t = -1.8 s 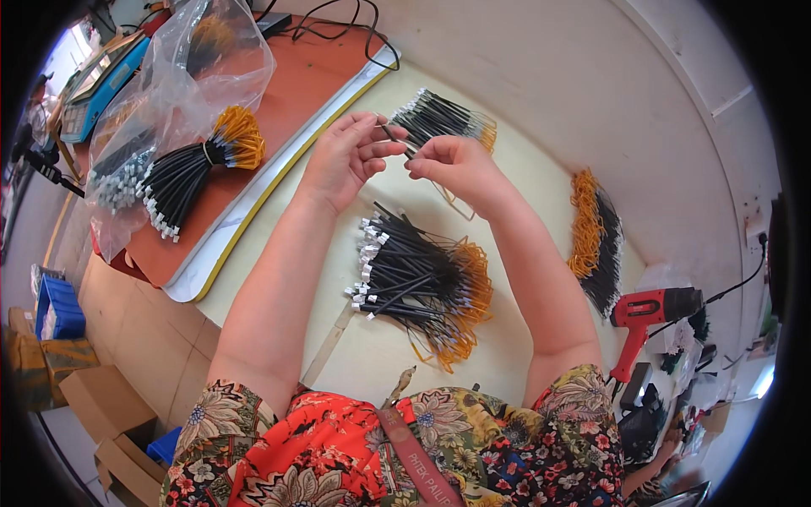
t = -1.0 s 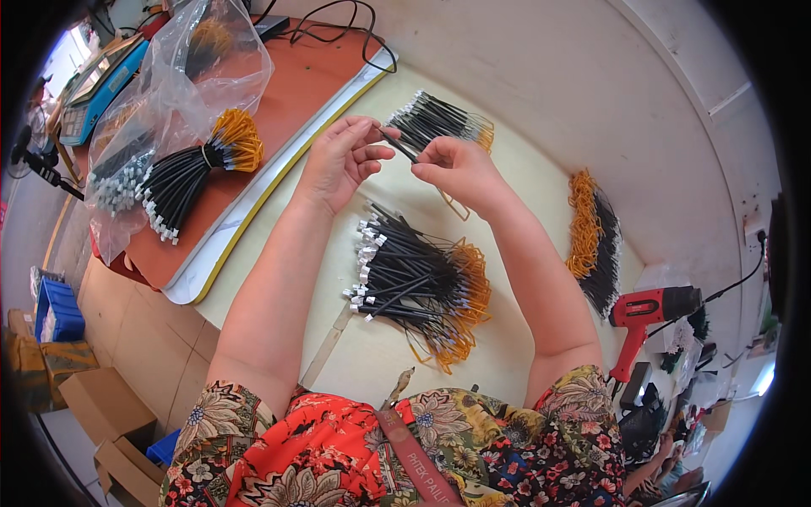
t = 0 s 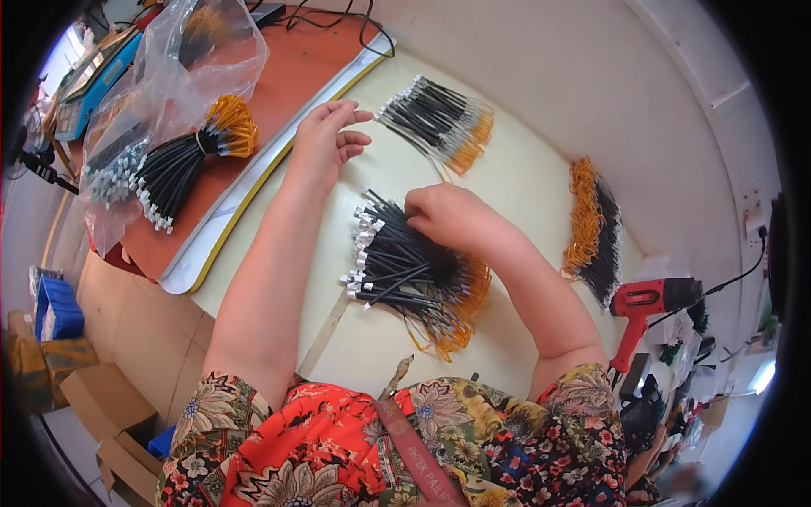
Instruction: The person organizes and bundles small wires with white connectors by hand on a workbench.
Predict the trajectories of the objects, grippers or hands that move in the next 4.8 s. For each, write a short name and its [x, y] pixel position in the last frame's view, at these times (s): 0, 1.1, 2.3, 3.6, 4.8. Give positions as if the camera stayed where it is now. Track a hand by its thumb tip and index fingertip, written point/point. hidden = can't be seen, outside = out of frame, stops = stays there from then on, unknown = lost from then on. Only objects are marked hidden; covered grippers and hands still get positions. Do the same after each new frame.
black and yellow wire with white connector: hidden [418, 171] [417, 167] [415, 146] [419, 152]
left hand: [350, 104]/[353, 106] [377, 110]/[391, 115] [362, 99]/[379, 103] [365, 100]/[377, 106] [332, 104]/[336, 107]
right hand: [416, 220]/[415, 215] [434, 213]/[423, 207] [423, 185]/[421, 193] [418, 155]/[427, 152] [409, 252]/[404, 241]

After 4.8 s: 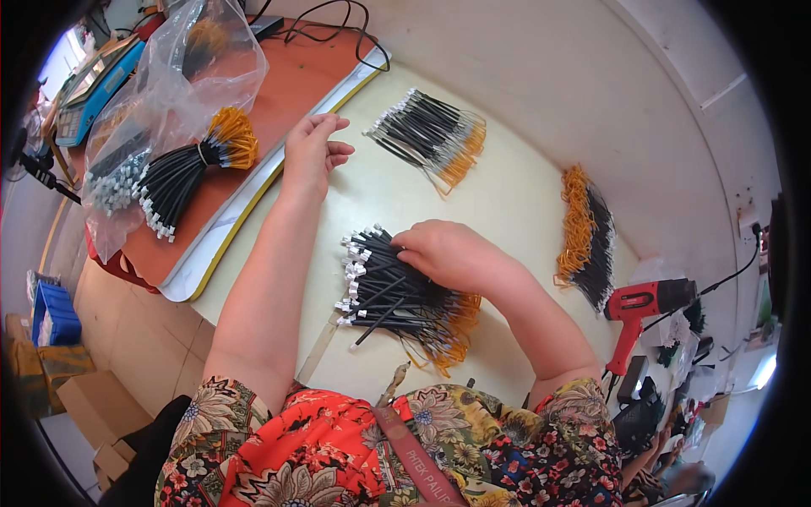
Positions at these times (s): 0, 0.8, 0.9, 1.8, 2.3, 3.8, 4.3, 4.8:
black and yellow wire with white connector: hidden [388, 293] [388, 292] [424, 194] [421, 156] [411, 168] stops
left hand: [332, 115]/[336, 118] [346, 114]/[348, 114] [346, 114]/[348, 113] [355, 114]/[367, 115] [360, 110]/[373, 102] [372, 117]/[379, 123] [368, 115]/[374, 125] [343, 116]/[346, 119]
right hand: [407, 259]/[402, 248] [407, 285]/[404, 274] [406, 285]/[406, 275] [446, 213]/[438, 209] [438, 172]/[424, 181] [416, 178]/[421, 177] [416, 175]/[422, 174] [424, 171]/[424, 166]

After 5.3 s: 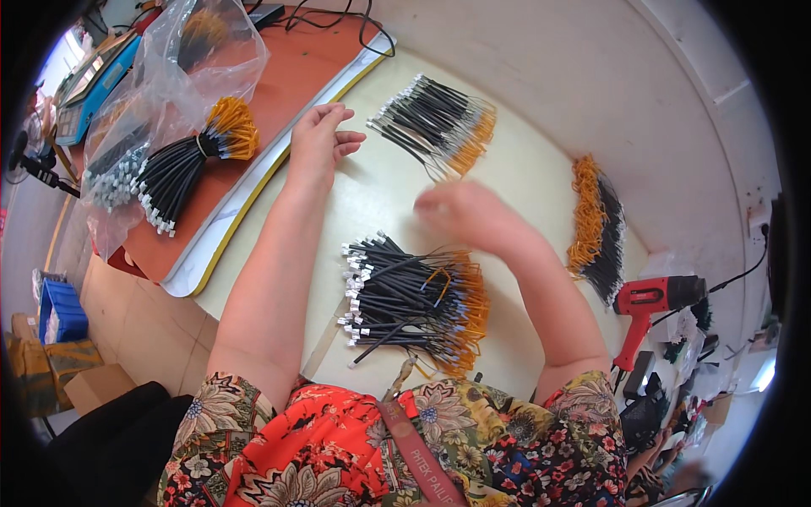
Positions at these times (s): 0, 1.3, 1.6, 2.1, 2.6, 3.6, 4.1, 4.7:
black and yellow wire with white connector: hidden [410, 168] [408, 164] [405, 151] [407, 151] [415, 158] hidden hidden
black and yellow wire with white connector: hidden hidden hidden hidden hidden hidden [426, 170] [410, 162]
left hand: [341, 107]/[345, 107] [368, 102]/[376, 105] [363, 100]/[371, 101] [367, 99]/[374, 102] [361, 99]/[368, 104] [336, 106]/[341, 107] [365, 106]/[376, 114] [366, 104]/[380, 107]
right hand: [428, 215]/[428, 207] [420, 184]/[408, 198] [417, 181]/[414, 198] [404, 152]/[405, 159] [407, 158]/[415, 159] [407, 240]/[406, 235] [427, 179]/[429, 180] [414, 174]/[411, 182]

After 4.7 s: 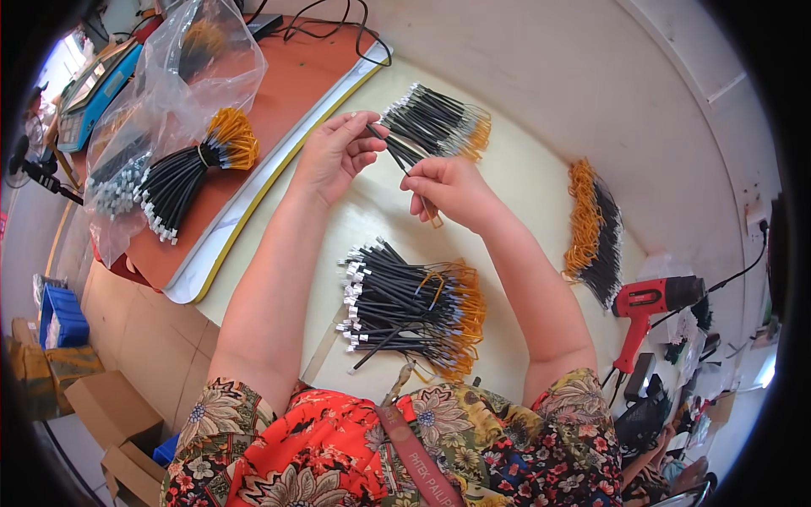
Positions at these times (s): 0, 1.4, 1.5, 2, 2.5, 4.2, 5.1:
left hand: [361, 113]/[374, 116] [353, 109]/[367, 117] [353, 109]/[368, 116] [349, 109]/[362, 115] [334, 111]/[341, 113] [360, 111]/[374, 114] [356, 108]/[371, 115]
right hand: [408, 182]/[406, 189] [403, 169]/[410, 164] [406, 168]/[411, 164] [409, 165]/[416, 161] [417, 164]/[420, 157] [405, 165]/[398, 184] [403, 167]/[398, 183]

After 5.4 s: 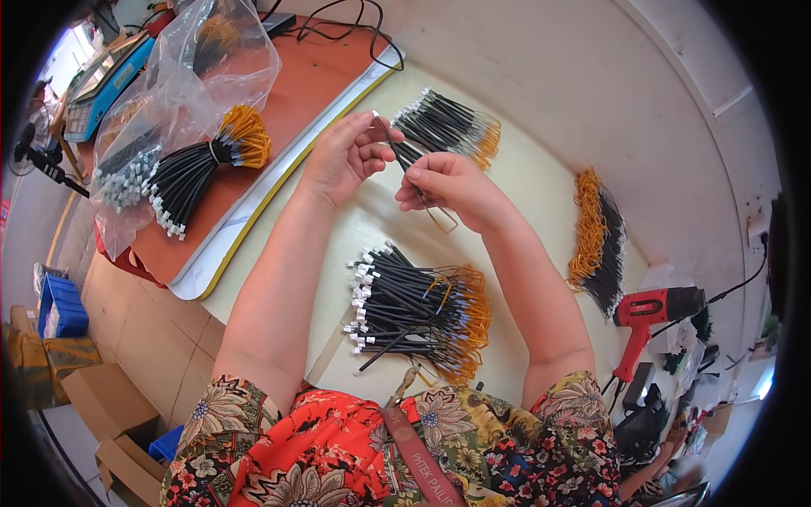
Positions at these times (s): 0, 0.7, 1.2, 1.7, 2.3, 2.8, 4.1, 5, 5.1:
black and yellow wire with white connector: hidden hidden hidden hidden [426, 225] [417, 170] [408, 174] [419, 175] [418, 175]
left hand: [367, 111]/[384, 122] [366, 110]/[383, 118] [337, 111]/[346, 115] [338, 114]/[345, 116] [354, 111]/[363, 115] [382, 120]/[396, 119] [365, 113]/[375, 115] [345, 113]/[353, 115] [345, 113]/[353, 115]
right hand: [412, 168]/[408, 181] [408, 166]/[407, 179] [424, 169]/[428, 166] [416, 254]/[420, 253] [428, 231]/[436, 226] [420, 165]/[413, 179] [404, 180]/[411, 181] [430, 161]/[436, 159] [432, 158]/[437, 156]

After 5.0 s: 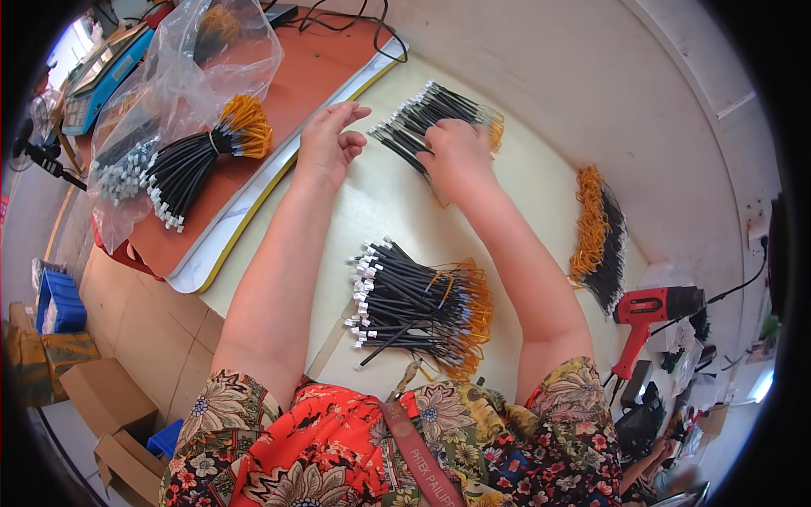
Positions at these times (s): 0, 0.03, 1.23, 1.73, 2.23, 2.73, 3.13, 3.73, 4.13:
black and yellow wire with white connector: hidden hidden [438, 179] [435, 185] [457, 186] [413, 169] [416, 172] [418, 158] [414, 164]
left hand: [347, 104]/[355, 106] [347, 104]/[355, 106] [406, 131]/[422, 136] [404, 124]/[412, 132] [410, 134]/[418, 141] [381, 105]/[388, 110] [383, 103]/[391, 105] [376, 101]/[391, 104] [371, 102]/[383, 107]
right hand: [432, 154]/[438, 152] [434, 151]/[440, 149] [436, 179]/[437, 182] [439, 208]/[433, 204] [469, 192]/[448, 200] [429, 189]/[409, 207] [419, 195]/[410, 209] [416, 163]/[414, 173] [414, 175]/[423, 178]

